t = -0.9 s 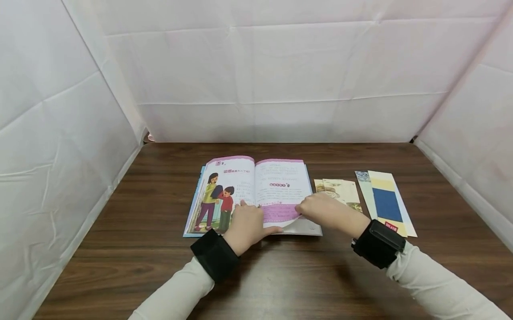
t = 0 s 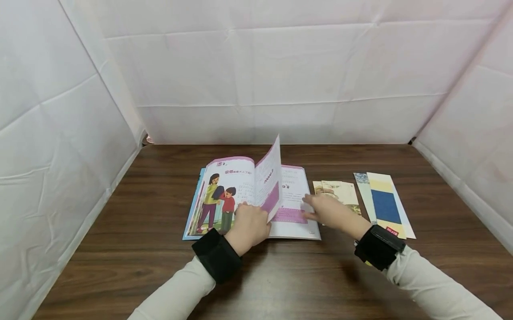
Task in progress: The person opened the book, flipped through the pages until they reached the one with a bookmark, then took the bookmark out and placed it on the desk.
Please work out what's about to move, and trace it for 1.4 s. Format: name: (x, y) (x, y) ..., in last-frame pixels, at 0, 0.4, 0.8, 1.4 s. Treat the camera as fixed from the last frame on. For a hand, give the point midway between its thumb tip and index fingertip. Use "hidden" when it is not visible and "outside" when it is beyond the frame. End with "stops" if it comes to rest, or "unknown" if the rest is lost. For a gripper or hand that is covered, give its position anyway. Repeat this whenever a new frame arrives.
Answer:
left hand: (266, 219) (262, 217) (246, 194) (247, 198)
right hand: (302, 206) (298, 222) stops

